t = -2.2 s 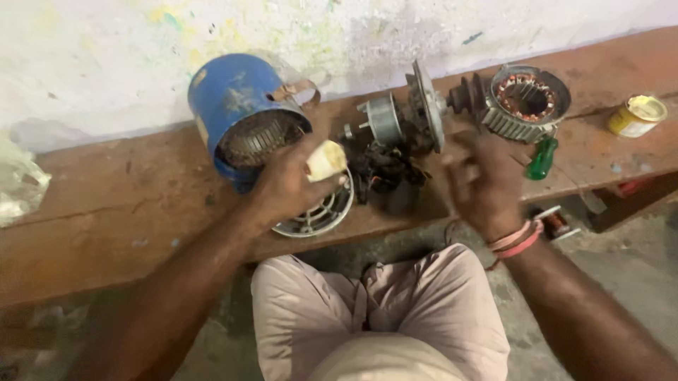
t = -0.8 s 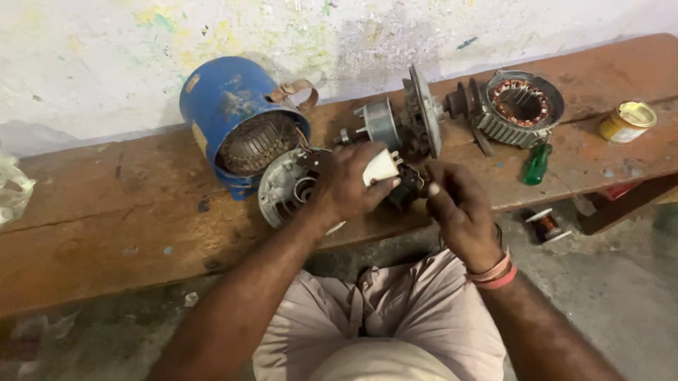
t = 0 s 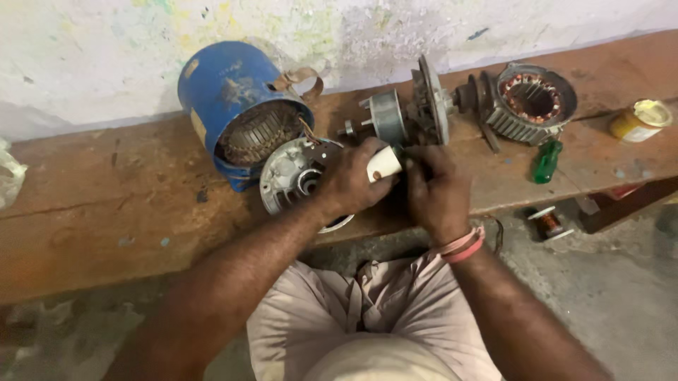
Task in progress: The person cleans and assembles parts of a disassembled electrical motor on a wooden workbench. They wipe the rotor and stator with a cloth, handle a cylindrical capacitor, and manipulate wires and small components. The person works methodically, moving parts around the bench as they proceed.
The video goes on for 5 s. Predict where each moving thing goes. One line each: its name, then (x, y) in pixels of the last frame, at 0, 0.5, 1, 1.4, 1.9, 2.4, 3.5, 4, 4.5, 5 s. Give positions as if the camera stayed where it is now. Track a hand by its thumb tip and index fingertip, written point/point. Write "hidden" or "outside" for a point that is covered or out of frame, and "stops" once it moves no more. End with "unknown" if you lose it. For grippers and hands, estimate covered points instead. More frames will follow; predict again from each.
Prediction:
thin green-tipped blade: (419, 157) (410, 145) (410, 158) (416, 139) (420, 157) (423, 154) (393, 142) stops
right hand: (411, 159)/(411, 149) (423, 152)/(424, 147) (411, 183)/(408, 165) (415, 163)/(414, 143) (429, 175)/(422, 158) (433, 176)/(426, 160) (402, 159)/(393, 145) (404, 157)/(389, 142) (405, 161)/(393, 146) (402, 161)/(394, 147)

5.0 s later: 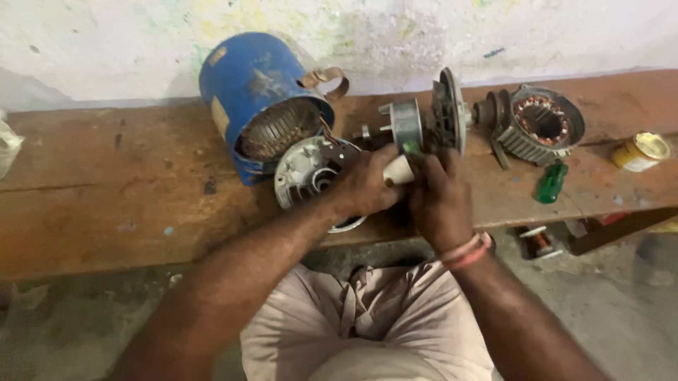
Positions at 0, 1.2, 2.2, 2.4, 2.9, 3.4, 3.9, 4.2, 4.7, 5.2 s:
thin green-tipped blade: (414, 153) (436, 177) (453, 185) (473, 183) (461, 182) (460, 184) (444, 164) (415, 157) (414, 158) (418, 161)
left hand: (405, 191)/(405, 158) (402, 193)/(402, 165) (405, 190)/(403, 159) (406, 185)/(402, 163) (401, 180)/(395, 157) (402, 189)/(404, 144) (406, 194)/(406, 156) stops
right hand: (422, 173)/(417, 159) (446, 196)/(436, 177) (464, 206)/(459, 195) (480, 193)/(475, 187) (471, 194)/(470, 189) (469, 194)/(467, 188) (452, 191)/(449, 172) (421, 187)/(419, 166) stops

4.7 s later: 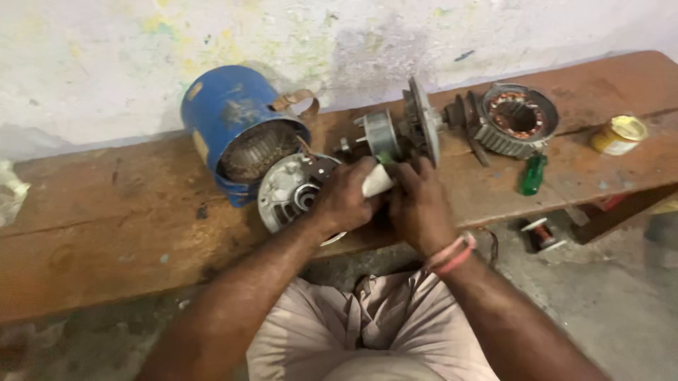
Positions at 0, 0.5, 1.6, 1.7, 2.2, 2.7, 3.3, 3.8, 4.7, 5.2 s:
right hand: (401, 186)/(392, 166) (399, 189)/(390, 168) (394, 198)/(388, 164) (397, 204)/(391, 168) (400, 200)/(390, 165) (393, 199)/(384, 169) (395, 199)/(383, 162) (394, 199)/(385, 163) (398, 210)/(390, 172) (397, 195)/(385, 161)

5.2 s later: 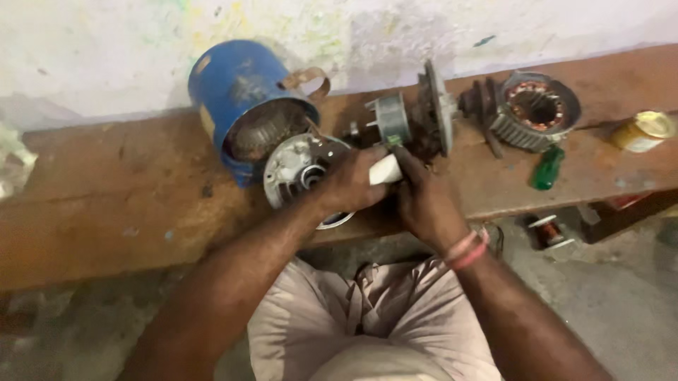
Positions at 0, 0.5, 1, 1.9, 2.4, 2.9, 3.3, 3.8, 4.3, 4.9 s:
white cylindrical capacitor: (385, 170) (381, 167) (385, 166) (386, 168) (377, 160) (370, 167) stops
thin green-tipped blade: (395, 144) (397, 145) (421, 156) (395, 141) (435, 169) (424, 144) (381, 140) (428, 147) (392, 160) (379, 144)
left hand: (389, 187)/(394, 157) (387, 183)/(391, 154) (394, 185)/(394, 152) (392, 184)/(395, 156) (395, 180)/(386, 149) (377, 157)/(388, 152) (388, 179)/(391, 165) (386, 185)/(385, 168) (384, 187)/(390, 167) (379, 192)/(384, 164)
right hand: (409, 186)/(399, 150) (403, 185)/(397, 150) (429, 203)/(424, 165) (404, 178)/(396, 141) (461, 209)/(447, 180) (434, 164)/(436, 151) (406, 177)/(387, 142) (439, 190)/(429, 162) (409, 190)/(391, 148) (401, 189)/(385, 148)

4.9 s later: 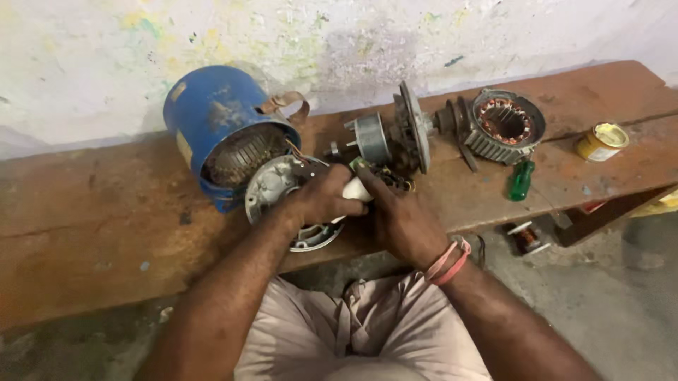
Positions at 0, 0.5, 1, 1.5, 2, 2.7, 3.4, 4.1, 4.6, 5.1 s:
thin green-tipped blade: (359, 166) (366, 171) (375, 189) (366, 173) (481, 173) (471, 178) (466, 182) stops
left hand: (362, 213)/(366, 184) (366, 212)/(368, 186) (367, 214)/(368, 192) (368, 215)/(364, 188) (365, 202)/(370, 177) (391, 208)/(385, 179) (367, 192)/(363, 174) (367, 200)/(361, 171) stops
right hand: (383, 210)/(365, 171) (386, 218)/(370, 175) (392, 227)/(373, 182) (389, 220)/(369, 178) (477, 212)/(475, 183) (465, 186)/(474, 167) (404, 190)/(415, 184) (400, 202)/(421, 167) (403, 216)/(408, 194) (390, 235)/(423, 198)

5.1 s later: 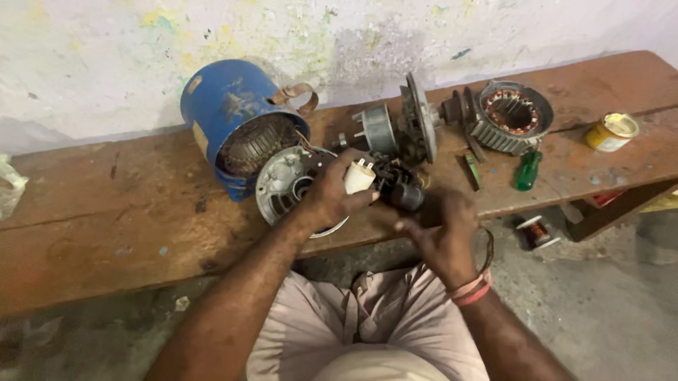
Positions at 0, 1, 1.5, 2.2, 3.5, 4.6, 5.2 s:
black bulb holder with bundled wires: (407, 196) (395, 190) (392, 193) (417, 178) (420, 178) (414, 189) (406, 202)
left hand: (375, 195)/(369, 164) (376, 210)/(379, 163) (366, 196)/(373, 179) (378, 196)/(382, 175) (383, 193)/(388, 183) (389, 186)/(389, 180) (390, 192)/(389, 185)
right hand: (397, 226)/(431, 189) (399, 204)/(408, 162) (406, 207)/(400, 167) (406, 200)/(420, 162) (413, 198)/(421, 169) (405, 208)/(417, 172) (414, 213)/(413, 184)

